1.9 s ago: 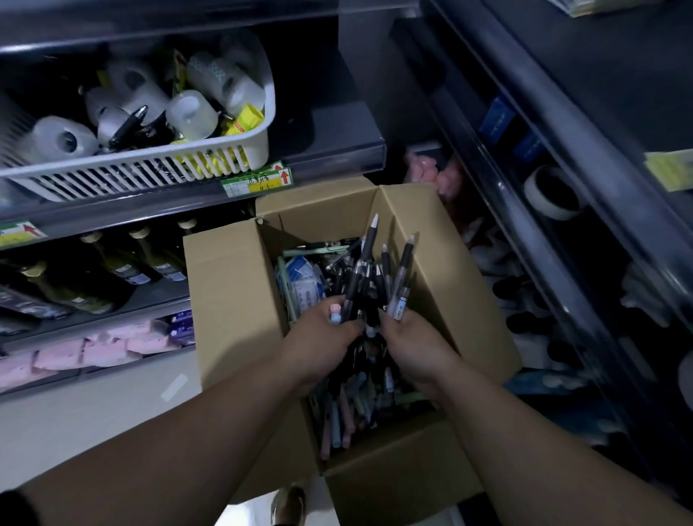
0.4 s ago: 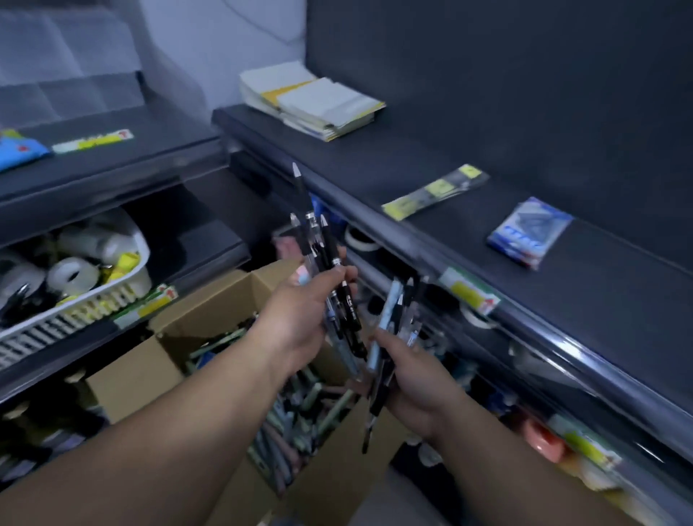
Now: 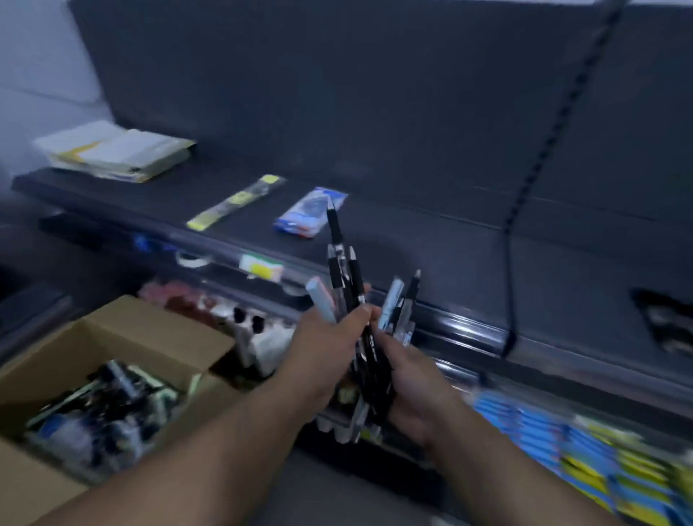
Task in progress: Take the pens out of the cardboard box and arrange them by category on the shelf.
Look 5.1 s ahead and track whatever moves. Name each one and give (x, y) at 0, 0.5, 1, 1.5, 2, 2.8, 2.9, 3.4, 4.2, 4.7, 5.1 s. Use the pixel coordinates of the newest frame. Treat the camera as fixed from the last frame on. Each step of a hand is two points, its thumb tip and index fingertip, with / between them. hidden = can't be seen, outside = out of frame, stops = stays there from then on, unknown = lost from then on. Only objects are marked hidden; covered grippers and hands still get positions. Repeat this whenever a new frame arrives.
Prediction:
bunch of mixed pens: (349, 304) outside outside outside outside outside outside outside outside outside outside
small bunch of black and blue pens: (392, 336) outside outside outside outside hidden hidden hidden hidden hidden hidden
pastel blue pen: (389, 307) outside outside outside outside outside outside outside outside outside outside
left hand: (367, 307)/(378, 298) outside outside outside outside outside outside outside outside outside outside
right hand: (368, 327)/(344, 336) outside outside outside outside outside outside outside outside outside outside

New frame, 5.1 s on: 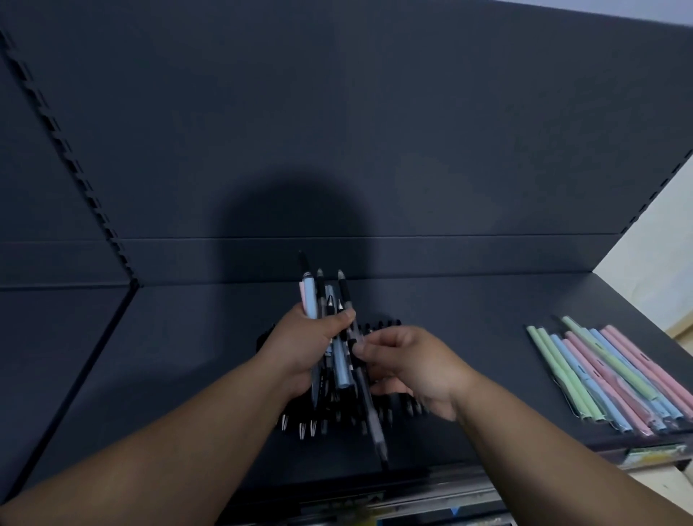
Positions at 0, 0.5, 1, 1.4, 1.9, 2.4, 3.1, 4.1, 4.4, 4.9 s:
bunch of mixed pens: (328, 336) (343, 335) (366, 335) (347, 302) (340, 302) (341, 316) (335, 319) (210, 331) (176, 340) (168, 360)
pair of clear pens with black grips: (360, 358) (378, 351) (405, 321) (386, 325) (461, 319) (425, 359) (418, 356) stops
black pen with silver tip: hidden hidden hidden hidden hidden hidden hidden (304, 313) (237, 366) (216, 386)
pastel blue pen: (338, 347) (357, 342) (394, 330) (374, 303) (370, 304) (379, 312) (385, 320) (135, 345) (59, 353) outside
left hand: (357, 311)/(349, 310) (368, 314)/(358, 304) (393, 312)/(389, 304) (368, 282)/(358, 277) (359, 279)/(345, 273) (362, 293)/(348, 287) (362, 297)/(349, 292) (232, 302)/(231, 297) (202, 314)/(198, 309) (201, 338)/(204, 337)
right hand: (351, 347)/(349, 352) (364, 352)/(367, 348) (390, 326)/(392, 322) (381, 358)/(385, 354) (488, 306)/(478, 307) (412, 325)/(420, 317) (399, 332)/(399, 314) (312, 304)/(321, 302) (242, 326)/(259, 307) (209, 298)/(213, 321)

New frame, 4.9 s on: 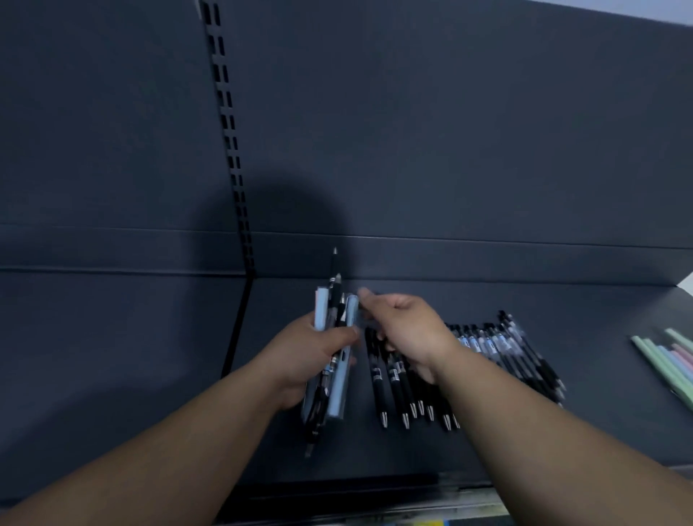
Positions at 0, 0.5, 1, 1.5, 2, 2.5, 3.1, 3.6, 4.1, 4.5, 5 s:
bunch of mixed pens: (328, 347) (415, 338) (620, 347) (673, 355) (652, 374) (674, 381) outside outside outside outside (670, 350)
pastel blue pen: (343, 358) (493, 340) outside outside outside outside stops
left hand: (358, 328)/(358, 327) (449, 317)/(449, 318) (648, 327)/(644, 330) (689, 328)/(690, 329) (675, 355)/(659, 356) outside/(680, 380) outside outside outside outside (684, 312)/(690, 325)
right hand: (359, 291)/(357, 313) (464, 285)/(460, 292) outside outside outside outside outside outside outside outside outside

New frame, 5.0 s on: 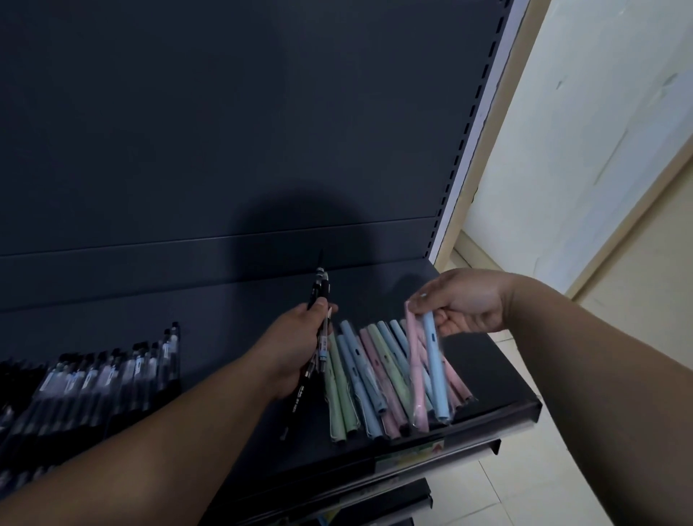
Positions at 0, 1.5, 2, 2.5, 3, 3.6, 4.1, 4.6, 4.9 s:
bunch of mixed pens: (312, 342) (312, 357) (299, 357) (321, 346) (292, 369) (279, 350) (167, 341) outside outside
clear pen with black grip: hidden hidden hidden hidden hidden (334, 339) (231, 357) (0, 396) outside
left hand: (324, 296)/(341, 308) (324, 324)/(333, 335) (307, 325)/(317, 338) (334, 340)/(341, 343) (304, 323)/(320, 327) (288, 310)/(292, 288) (176, 299)/(185, 289) outside outside
right hand: (407, 311)/(405, 320) (407, 336)/(431, 331) (345, 333)/(346, 307) (321, 287)/(320, 310) (315, 311)/(324, 336) (330, 305)/(323, 322) (190, 333)/(198, 352) outside outside

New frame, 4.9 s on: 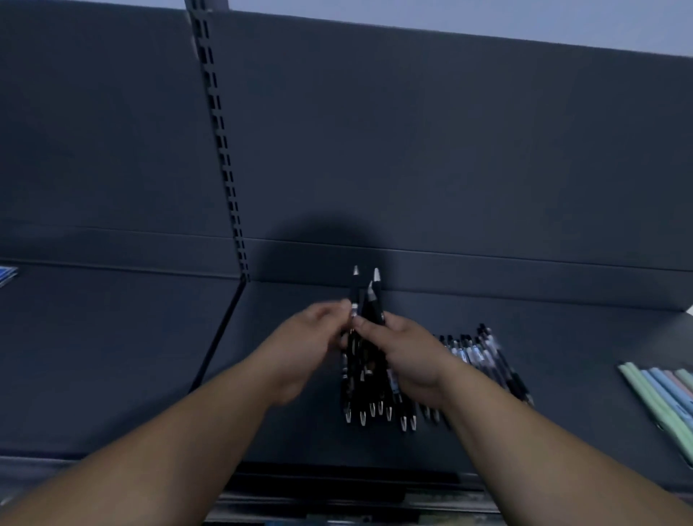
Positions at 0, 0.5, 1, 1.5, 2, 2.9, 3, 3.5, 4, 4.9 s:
bunch of mixed pens: (364, 331) (371, 327) (396, 318) (417, 322) (413, 326) (421, 323) (422, 325) (416, 336) (374, 328) (311, 379)
clear pen with black grip: (384, 347) (390, 349) (493, 320) (477, 378) (474, 380) hidden hidden hidden hidden hidden
left hand: (350, 304)/(357, 308) (375, 350)/(390, 351) (406, 330)/(410, 341) (426, 337)/(430, 351) (422, 346)/(424, 354) (435, 341)/(435, 352) (436, 343)/(435, 353) (402, 344)/(407, 330) (346, 322)/(348, 273) (322, 357)/(315, 370)
right hand: (351, 319)/(338, 325) (368, 308)/(344, 317) (478, 314)/(477, 319) (461, 397)/(464, 369) (475, 368)/(495, 370) (472, 352)/(489, 351) (473, 359)/(498, 379) (481, 267)/(441, 312) (398, 318)/(396, 321) (332, 374)/(336, 376)

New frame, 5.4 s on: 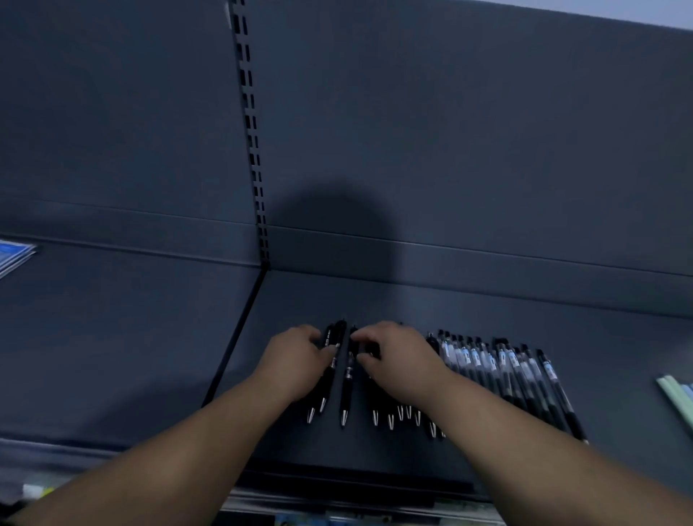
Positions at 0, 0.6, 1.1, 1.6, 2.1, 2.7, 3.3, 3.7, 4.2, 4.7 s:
bunch of mixed pens: (328, 374) (359, 375) (360, 375) (360, 375) hidden hidden hidden hidden hidden hidden
left hand: (335, 343)/(322, 332) (360, 371)/(351, 345) (338, 394)/(311, 364) outside unknown
right hand: (359, 352)/(349, 333) (389, 382)/(381, 338) (399, 394)/(384, 363) outside outside outside outside outside outside outside

